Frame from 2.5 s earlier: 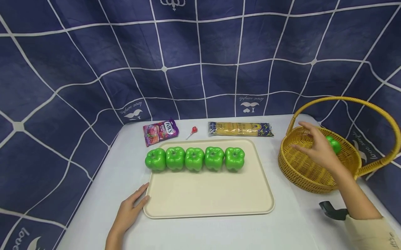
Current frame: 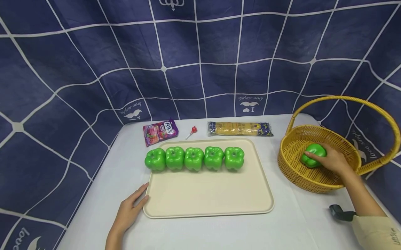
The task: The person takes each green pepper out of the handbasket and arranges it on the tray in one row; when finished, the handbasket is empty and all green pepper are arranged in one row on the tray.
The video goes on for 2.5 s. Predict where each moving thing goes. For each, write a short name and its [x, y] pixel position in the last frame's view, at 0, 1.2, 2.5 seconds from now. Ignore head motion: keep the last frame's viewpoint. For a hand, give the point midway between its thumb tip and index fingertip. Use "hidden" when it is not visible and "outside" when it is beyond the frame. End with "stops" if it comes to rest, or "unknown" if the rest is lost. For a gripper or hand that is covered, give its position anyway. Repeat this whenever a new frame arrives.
green bell pepper: [314, 156] [311, 145] hidden
right hand: [316, 148] [309, 144] unknown

